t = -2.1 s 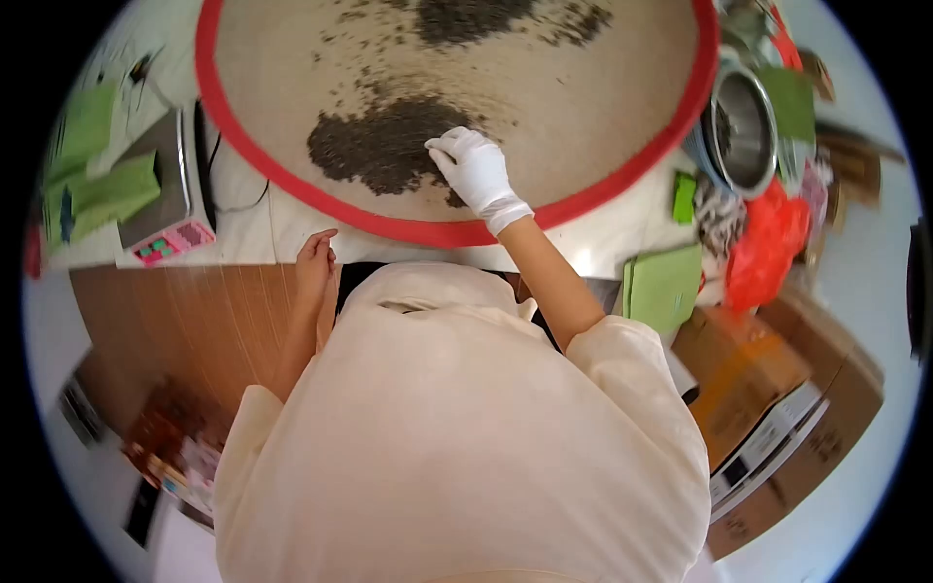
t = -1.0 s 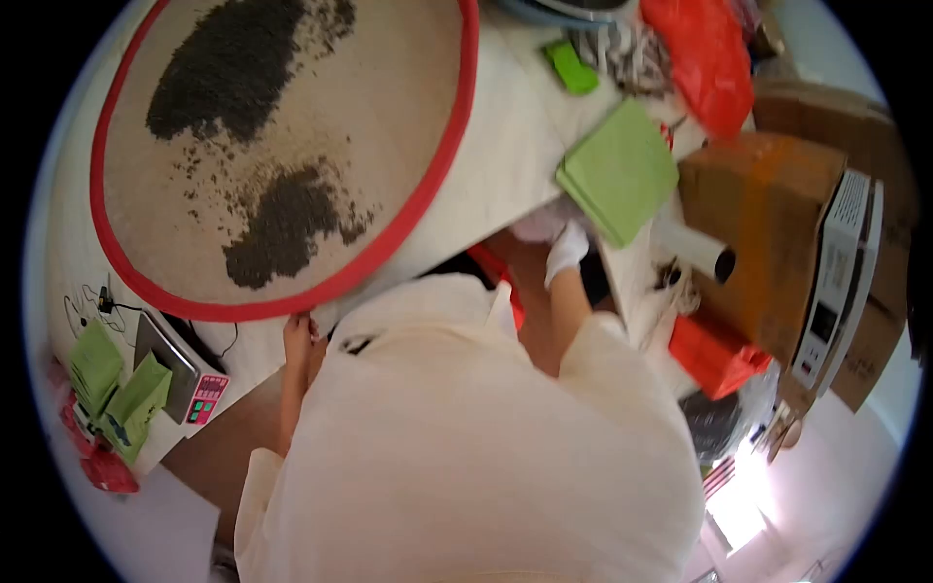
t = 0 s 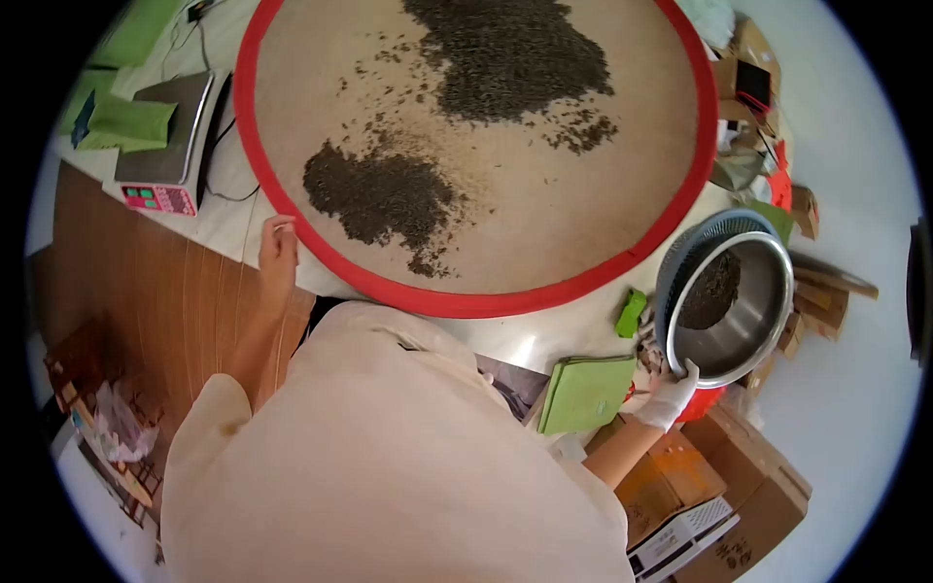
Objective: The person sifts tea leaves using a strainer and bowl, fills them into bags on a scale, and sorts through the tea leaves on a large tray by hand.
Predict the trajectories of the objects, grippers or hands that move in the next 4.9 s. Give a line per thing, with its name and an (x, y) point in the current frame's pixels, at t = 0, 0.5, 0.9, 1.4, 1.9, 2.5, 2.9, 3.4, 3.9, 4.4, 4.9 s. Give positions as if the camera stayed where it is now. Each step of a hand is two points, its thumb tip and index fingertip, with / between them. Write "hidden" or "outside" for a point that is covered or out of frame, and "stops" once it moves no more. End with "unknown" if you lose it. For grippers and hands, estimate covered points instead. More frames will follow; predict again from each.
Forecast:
stainless steel bowl: (730, 309) (519, 234) (462, 202) (529, 186) (497, 163) (467, 142) stops
blue plastic strainer basket: (700, 277) (456, 191) (401, 163) outside (507, 143) (504, 120) stops
small heap of dark tea leaves: (379, 197) (379, 197) (379, 197) (379, 197) (379, 197) (360, 186) (360, 188) (497, 134) (351, 184) stops
left hand: (293, 224)/(300, 220) (386, 192)/(399, 185) (339, 187)/(336, 165) (225, 43)/(233, 31) (410, 96)/(412, 108) (220, 207)/(230, 205) (229, 186)/(239, 184) (223, 181)/(233, 178) (224, 185)/(234, 183) (214, 213)/(224, 211) (218, 221)/(227, 220)
right hand: (684, 359)/(684, 354) (540, 318)/(544, 301) (490, 285)/(482, 280) (517, 260)/(515, 256) (437, 262)/(488, 228) (333, 208)/(337, 166) (341, 183)/(343, 175) (448, 98)/(441, 86) (388, 209)/(385, 187) (418, 188)/(451, 179) (393, 156)/(414, 132)

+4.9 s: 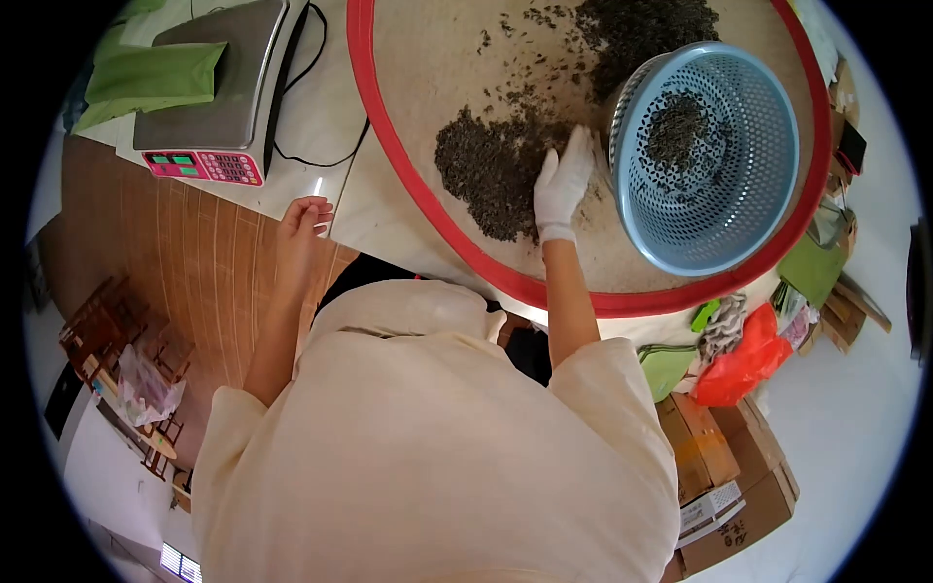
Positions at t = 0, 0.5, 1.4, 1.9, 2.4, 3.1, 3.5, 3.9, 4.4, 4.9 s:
small heap of dark tea leaves: (499, 169) (483, 180) (498, 172) (499, 167) (697, 194) (499, 173) (478, 162) (470, 144) (526, 174) (669, 151)
left hand: (313, 205)/(325, 201) (313, 213)/(324, 209) (324, 215)/(336, 211) (333, 204)/(345, 201) (338, 182)/(352, 178) (325, 191)/(336, 190) (298, 214)/(309, 211) (294, 218)/(306, 214) (329, 185)/(341, 183) (344, 164)/(358, 161)
right hand: (553, 148)/(581, 127) (474, 169)/(460, 138) (465, 196)/(473, 144) (489, 175)/(494, 160) (711, 168)/(702, 148) (532, 246)/(578, 216) (442, 181)/(477, 117) (446, 154)/(451, 137) (542, 144)/(528, 154) (716, 161)/(707, 149)

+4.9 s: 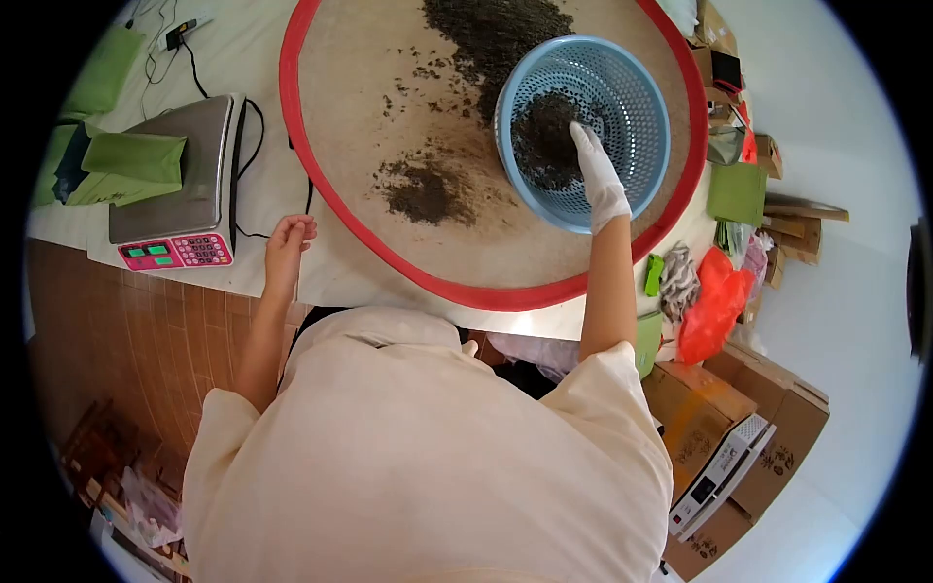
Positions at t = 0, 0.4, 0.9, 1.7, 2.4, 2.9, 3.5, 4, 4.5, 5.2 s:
left hand: (299, 223)/(310, 219) (288, 242)/(297, 240) (263, 276)/(273, 273) (264, 283)/(273, 278) (285, 261)/(295, 258) (291, 247)/(301, 245) (271, 270)/(281, 267) (266, 275)/(275, 272) (250, 294)/(259, 289) (307, 236)/(319, 233)
right hand: (585, 128)/(579, 124) (485, 217)/(489, 186) (400, 162)/(403, 134) (376, 192)/(380, 172) (450, 167)/(453, 182) (575, 133)/(601, 127) (415, 182)/(450, 161) (392, 172)/(413, 138) (374, 152)/(387, 156) (515, 200)/(519, 227)

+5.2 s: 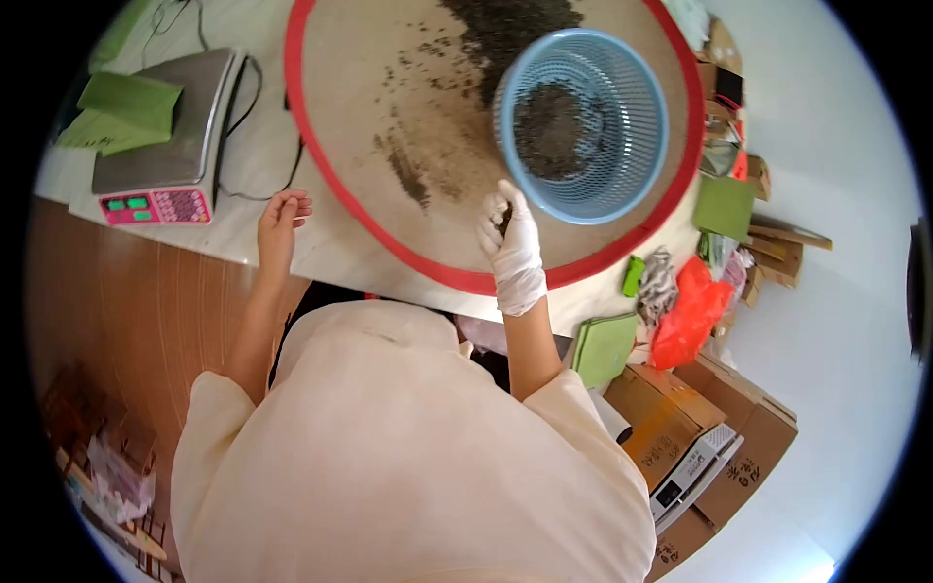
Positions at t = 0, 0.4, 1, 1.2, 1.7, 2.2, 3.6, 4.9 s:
blue plastic strainer basket: (583, 127) (582, 125) (556, 181) (572, 159) (573, 185) (555, 168) (581, 167) (608, 170)
small heap of dark tea leaves: (550, 130) (550, 130) (535, 189) (550, 156) (564, 190) (542, 179) (566, 201) (547, 190)
left hand: (292, 197)/(304, 196) (465, 129)/(457, 117) (486, 164)/(475, 152) (500, 139)/(490, 132) (500, 141)/(490, 134) (487, 132)/(477, 127) (481, 152)/(471, 146) (104, 146)/(102, 131)
right hand: (509, 180)/(510, 207) (637, 153)/(656, 141) (634, 230)/(659, 209) (647, 228)/(671, 210) (638, 247)/(664, 226) (633, 244)/(661, 223) (637, 241)/(658, 222) (605, 263)/(597, 255)

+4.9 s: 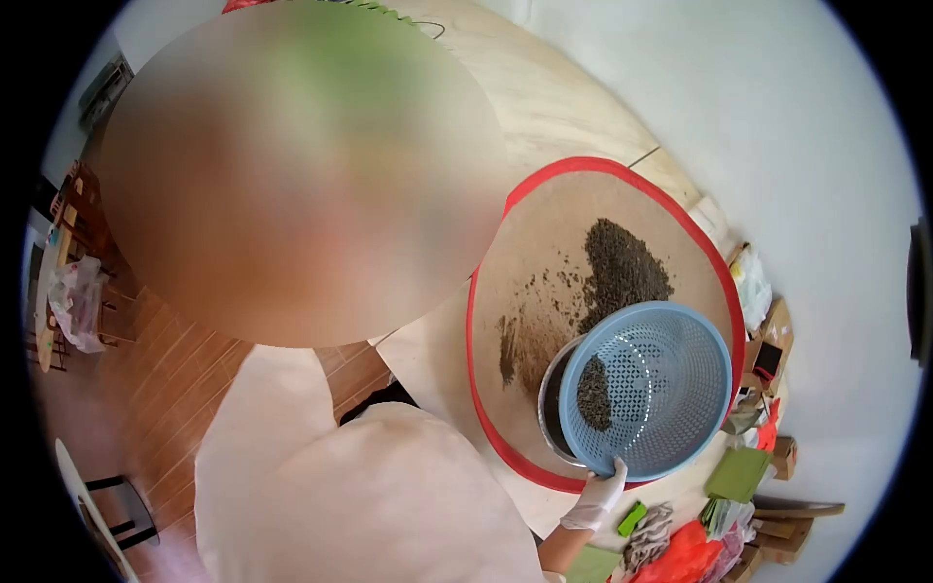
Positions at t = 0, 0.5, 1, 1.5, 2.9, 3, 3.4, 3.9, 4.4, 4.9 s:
blue plastic strainer basket: (644, 391) (639, 346) (668, 298) (714, 224) (669, 211) (670, 211) (666, 209) (680, 213) (709, 302) (642, 308)
open green tea pouch: hidden hidden hidden (568, 312) (582, 279) (583, 284) (581, 284) (573, 281) (539, 221) (396, 142)
small heap of dark tea leaves: (593, 394) (584, 347) (605, 294) (664, 255) hidden hidden hidden hidden hidden hidden
left hand: (394, 151)/(394, 142) (353, 101)/(349, 126) (440, 102)/(425, 123) (569, 232)/(554, 247) (594, 229)/(592, 247) (594, 228)/(593, 247) (593, 233)/(590, 251) (594, 232)/(590, 247) (512, 124)/(507, 146) (382, 74)/(388, 85)
right hand: (618, 459)/(613, 454) (601, 422)/(606, 416) (617, 394)/(623, 388) (678, 341)/(681, 334) (640, 327)/(685, 317) (640, 328)/(685, 316) (644, 322)/(671, 321) (650, 325)/(673, 326) (641, 358)/(648, 355) (589, 365)/(605, 367)

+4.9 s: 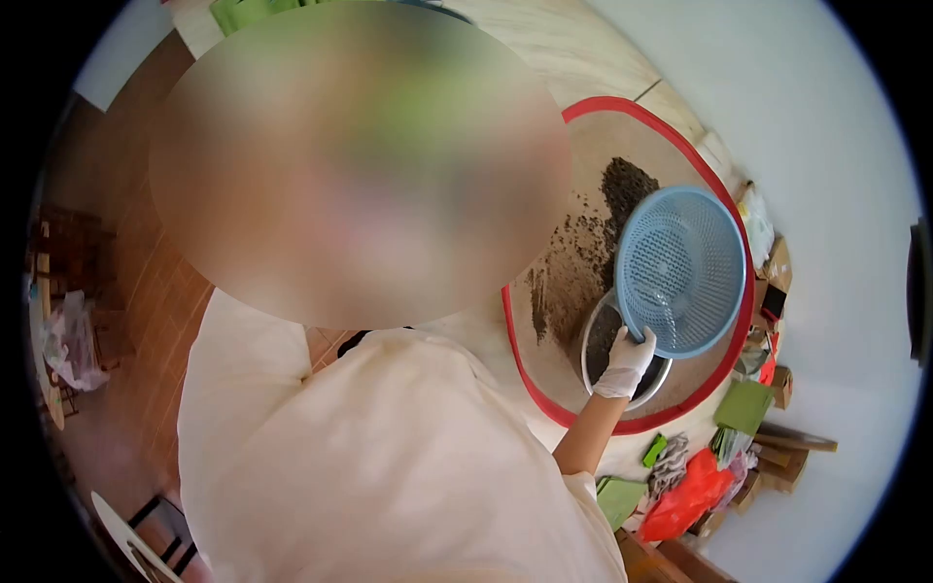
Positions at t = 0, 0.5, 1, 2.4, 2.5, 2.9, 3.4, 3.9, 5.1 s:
stainless steel bowl: (624, 353) (624, 353) (624, 353) (639, 349) (650, 354) (737, 400) (722, 427) (713, 421) (713, 421)
blue plastic strainer basket: (679, 273) (710, 259) (712, 252) (727, 446) (725, 445) (712, 416) (682, 420) stops
open green tea pouch: (408, 102) hidden hidden hidden hidden hidden hidden hidden (462, 176)
flat green tea pouch with label: (618, 500) (618, 500) (618, 500) (618, 500) (618, 500) (618, 500) (618, 500) (607, 504) (624, 392)
left hand: (380, 21)/(388, 34) (349, 95)/(346, 125) (409, 215)/(409, 239) (582, 337)/(576, 332) (594, 343)/(587, 338) (716, 380)/(710, 374) (719, 411)/(715, 409) (705, 423)/(699, 416) (592, 328)/(592, 334)
right hand: (627, 324)/(640, 324) (665, 330)/(671, 322) (662, 324)/(658, 310) (692, 472)/(691, 467) (692, 467)/(690, 463) (692, 437)/(684, 431) (624, 490)/(635, 505) (592, 498)/(607, 499) (653, 468)/(651, 465)

